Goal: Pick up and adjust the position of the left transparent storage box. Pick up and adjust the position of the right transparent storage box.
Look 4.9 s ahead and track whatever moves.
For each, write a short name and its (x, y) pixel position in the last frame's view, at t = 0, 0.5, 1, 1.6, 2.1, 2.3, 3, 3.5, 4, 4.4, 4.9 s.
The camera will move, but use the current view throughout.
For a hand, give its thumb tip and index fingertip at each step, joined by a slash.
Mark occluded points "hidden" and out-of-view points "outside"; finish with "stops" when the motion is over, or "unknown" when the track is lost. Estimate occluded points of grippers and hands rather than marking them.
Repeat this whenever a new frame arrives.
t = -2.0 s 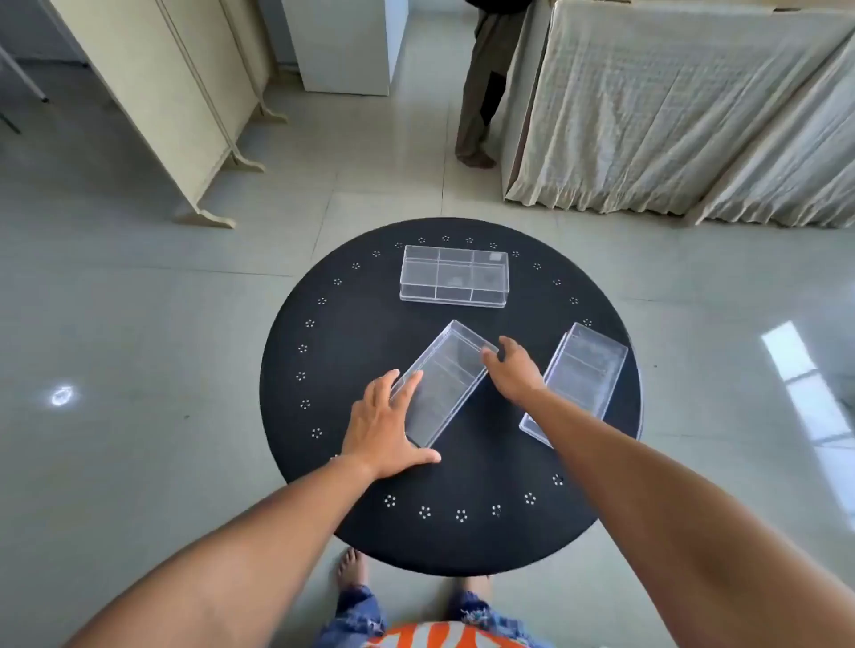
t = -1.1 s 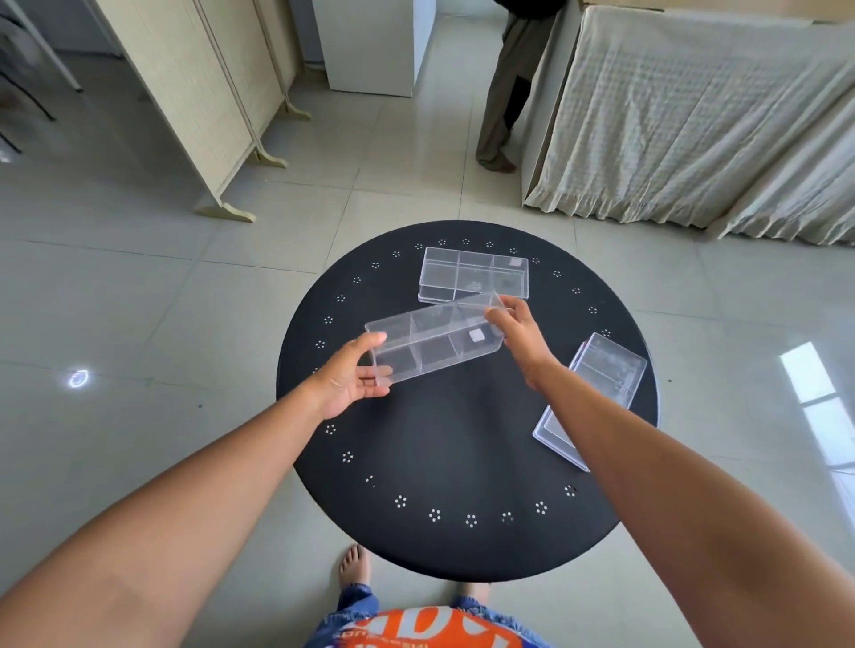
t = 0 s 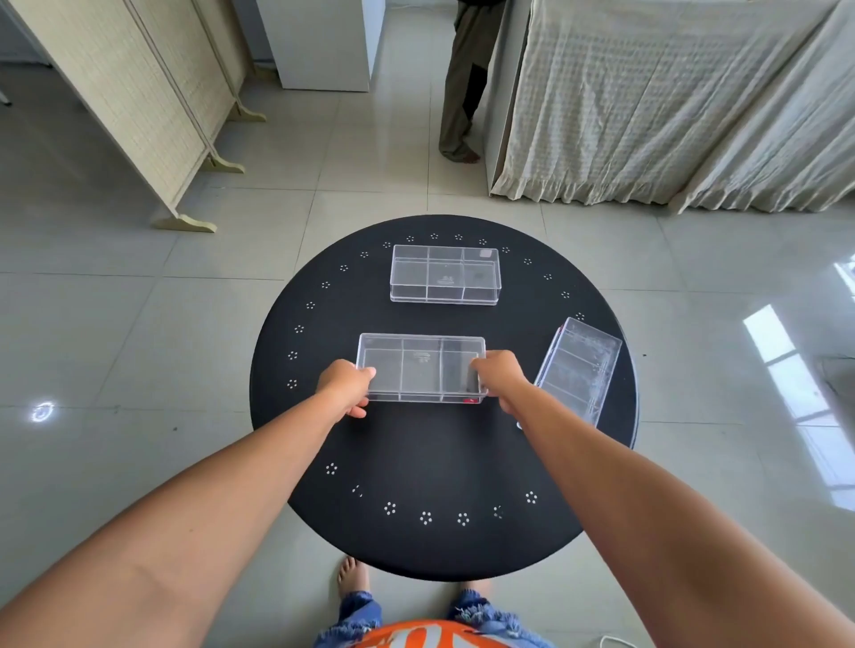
clear plastic storage box: (574, 375) (574, 375) (581, 378) (621, 356) (590, 355) (585, 348) (572, 337) (579, 374) (575, 357) (569, 367) (567, 368)
left hand: (371, 372)/(365, 380) (456, 326)/(458, 310) (584, 324)/(568, 307) (599, 277)/(596, 297) (568, 319)/(560, 303) (565, 315)/(539, 308) (566, 311)/(553, 320) (614, 340)/(598, 356) (544, 338)/(521, 336) (548, 340)/(526, 344) (541, 324)/(503, 315)
right hand: (482, 372)/(469, 372) (550, 380)/(577, 363) (536, 405)/(586, 386) (673, 376)/(650, 374) (661, 358)/(621, 373) (651, 353)/(607, 367) (632, 352)/(606, 361) (646, 334)/(634, 343) (643, 341)/(630, 357) (636, 367)/(639, 377) (647, 356)/(634, 355)

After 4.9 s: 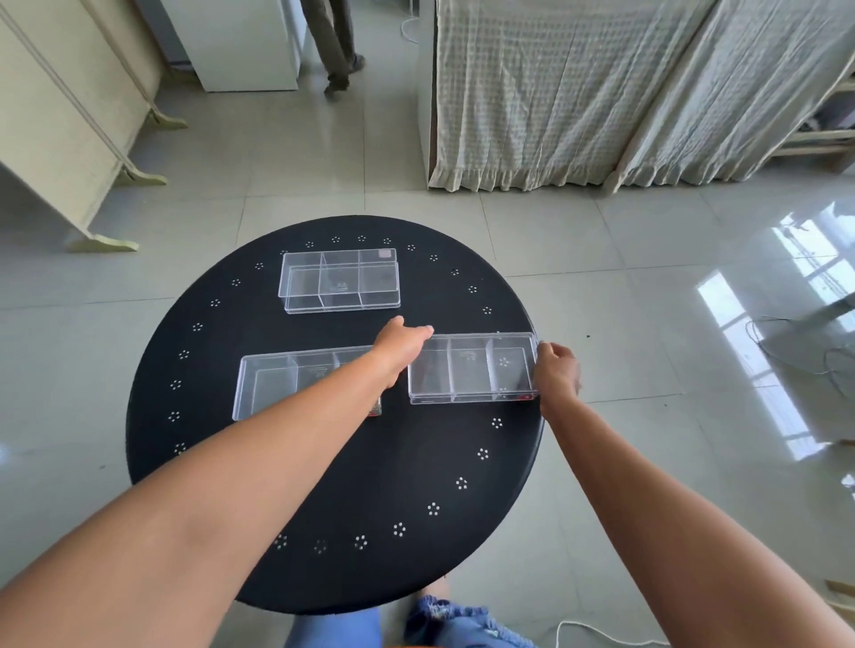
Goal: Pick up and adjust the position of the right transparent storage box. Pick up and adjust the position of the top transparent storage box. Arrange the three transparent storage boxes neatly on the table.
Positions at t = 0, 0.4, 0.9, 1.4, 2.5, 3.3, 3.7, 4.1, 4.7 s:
clear plastic storage box: (305, 382) (305, 382) (305, 382) (305, 382) (305, 382) (305, 382) (305, 382) (308, 390) (251, 422)
clear plastic storage box: (339, 279) (339, 279) (341, 279) (350, 259) (359, 260) (363, 276) stops
left hand: (430, 326)/(400, 319) (303, 266)/(310, 258) (299, 259)/(292, 275) (304, 255)/(288, 257) (300, 247)/(310, 256) (309, 280)/(297, 262) (269, 287)/(268, 272) (247, 359)/(234, 360) (176, 426)/(187, 413)
right hand: (545, 348)/(538, 347) (462, 284)/(453, 279) (392, 258)/(397, 284) (397, 257)/(394, 263) (410, 249)/(408, 247) (417, 274)/(430, 252) (412, 269)/(429, 250) (373, 341)/(390, 316) (318, 423)/(306, 417)

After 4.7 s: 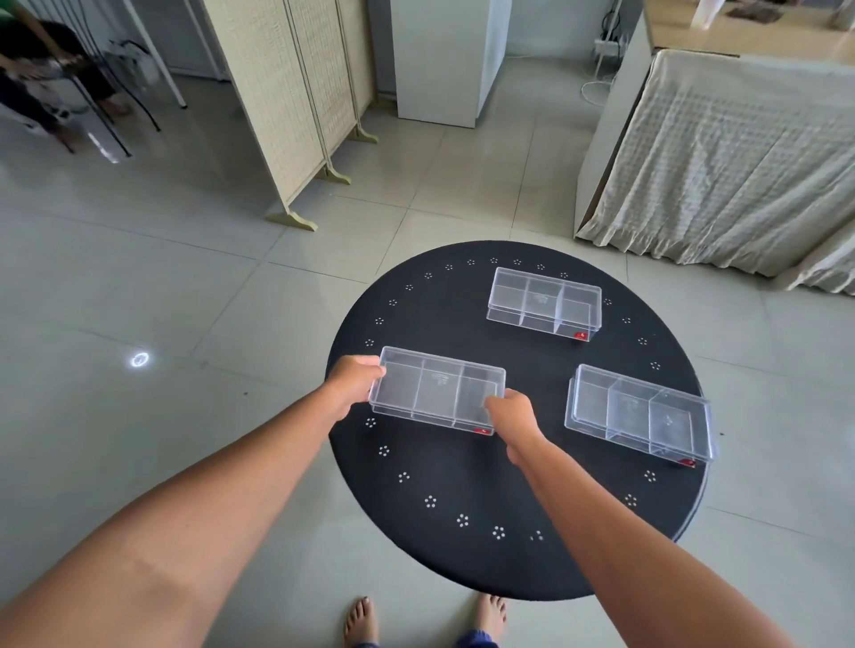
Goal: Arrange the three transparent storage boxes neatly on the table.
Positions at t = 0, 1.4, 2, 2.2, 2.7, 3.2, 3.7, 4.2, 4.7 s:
clear plastic storage box: (438, 390) (401, 410) stops
clear plastic storage box: (639, 414) (639, 414) (639, 414) (639, 414) (638, 412) (568, 364) (426, 335) (417, 347) (420, 349)
left hand: (383, 373)/(388, 366) (336, 404)/(348, 375) (394, 355)/(404, 338) (464, 358)/(479, 349) (598, 394)/(582, 395) (519, 343)/(512, 338) (379, 322)/(375, 320) (366, 335)/(364, 333) (363, 328)/(365, 335)
right hand: (493, 411)/(479, 403) (464, 431)/(464, 403) (537, 401)/(526, 385) (616, 400)/(604, 383) (702, 432)/(717, 432) (630, 397)/(611, 392) (485, 359)/(477, 358) (471, 353)/(463, 347) (479, 357)/(474, 378)

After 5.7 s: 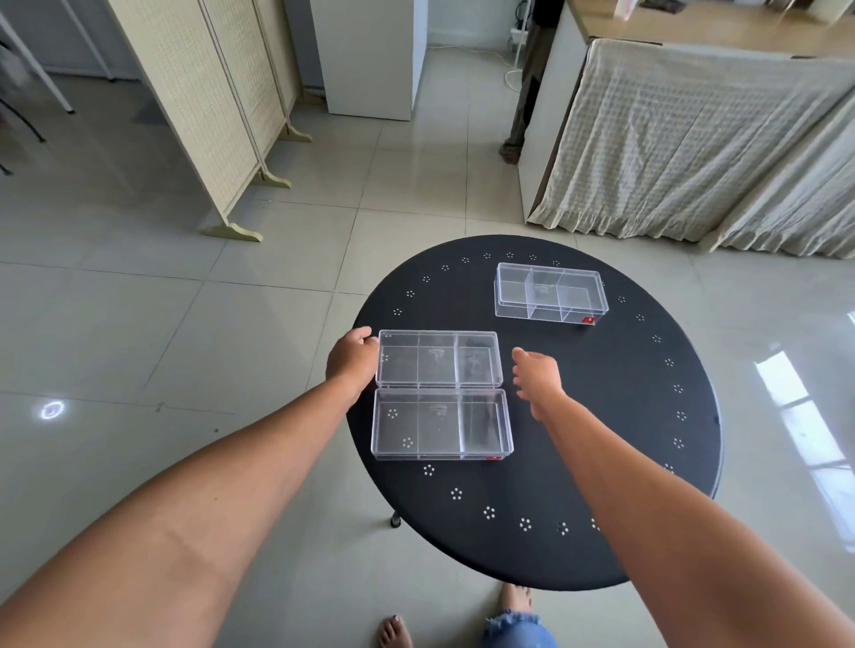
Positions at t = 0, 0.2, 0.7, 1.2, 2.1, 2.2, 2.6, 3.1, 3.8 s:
clear plastic storage box: (550, 294) (550, 294) (550, 294) (549, 291) (437, 300) (436, 301) (435, 304) stops
left hand: (371, 341)/(375, 338) (385, 322)/(394, 306) (481, 288)/(474, 282) (512, 283)/(514, 290) (396, 303)/(383, 301) (395, 305)/(382, 302) (381, 305)/(386, 307) (388, 309)/(383, 311) (392, 310)/(377, 310)
right hand: (514, 358)/(523, 362) (538, 357)/(541, 363) (607, 308)/(596, 306) (603, 298)/(590, 308) (494, 304)/(486, 304) (493, 307)/(488, 306) (494, 307)/(488, 310) (496, 313)/(487, 317) (494, 307)/(480, 318)

